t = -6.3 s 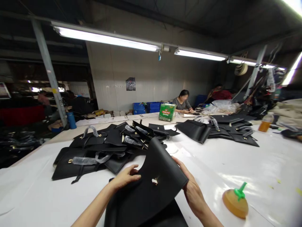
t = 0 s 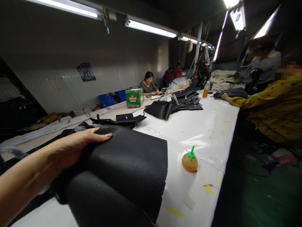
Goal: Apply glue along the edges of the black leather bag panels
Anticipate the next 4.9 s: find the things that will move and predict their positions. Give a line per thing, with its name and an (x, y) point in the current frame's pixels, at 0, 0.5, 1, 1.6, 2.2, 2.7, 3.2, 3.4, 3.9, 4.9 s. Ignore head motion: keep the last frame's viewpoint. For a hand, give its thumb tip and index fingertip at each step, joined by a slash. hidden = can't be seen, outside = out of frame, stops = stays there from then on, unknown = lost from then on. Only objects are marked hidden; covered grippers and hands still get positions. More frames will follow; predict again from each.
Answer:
black leather bag body: (118, 180) (111, 198) (116, 192) (109, 192) (106, 194) (109, 189) (110, 187) stops
amber glue bottle with green nozzle: (190, 162) (190, 162) (190, 162) (187, 159) (172, 159) (160, 153) (158, 150) (158, 151) (158, 149) (161, 160)
left hand: (106, 133)/(109, 131) (112, 159)/(114, 153) (112, 164)/(114, 159) (104, 164)/(106, 159) (106, 159)/(107, 155) (107, 157)/(109, 152) stops

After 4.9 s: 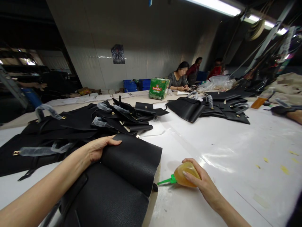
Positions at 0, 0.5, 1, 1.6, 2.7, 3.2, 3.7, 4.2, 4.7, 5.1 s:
amber glue bottle with green nozzle: (185, 175) (187, 178) (186, 180) (185, 164) (184, 168) (186, 169) (189, 180) (190, 190) (190, 200) (190, 203)
right hand: (185, 170)/(184, 162) (187, 174)/(187, 166) (187, 175)/(186, 166) (185, 161)/(186, 155) (183, 162)/(183, 155) (185, 167)/(185, 159) (189, 176)/(190, 168) (191, 186)/(191, 176) (190, 192)/(191, 181) (190, 195)/(191, 182)

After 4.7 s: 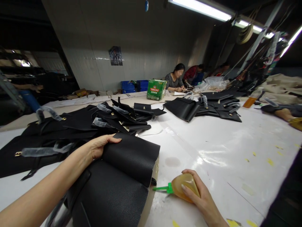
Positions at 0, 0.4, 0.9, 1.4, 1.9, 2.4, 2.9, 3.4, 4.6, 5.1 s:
black leather bag body: (118, 177) (118, 178) (118, 179) (118, 179) (117, 180) (116, 182) (116, 183) (116, 184) (113, 189) (111, 194)
amber glue bottle with green nozzle: (184, 187) (184, 190) (186, 187) (189, 187) (184, 193) (184, 195) (183, 192) (183, 199) (180, 219) outside
left hand: (122, 142)/(123, 137) (122, 142)/(124, 136) (122, 142)/(125, 137) (122, 142)/(123, 137) (121, 142)/(123, 137) (120, 142)/(123, 138) (120, 143)/(122, 138) (119, 143)/(121, 139) (116, 143)/(117, 139) (114, 144)/(115, 139)
right hand: (185, 181)/(186, 173) (185, 184)/(186, 174) (186, 181)/(187, 173) (190, 182)/(190, 174) (184, 188)/(185, 178) (184, 189)/(186, 179) (183, 188)/(185, 178) (181, 195)/(183, 184) (177, 217)/(180, 201) outside/(172, 216)

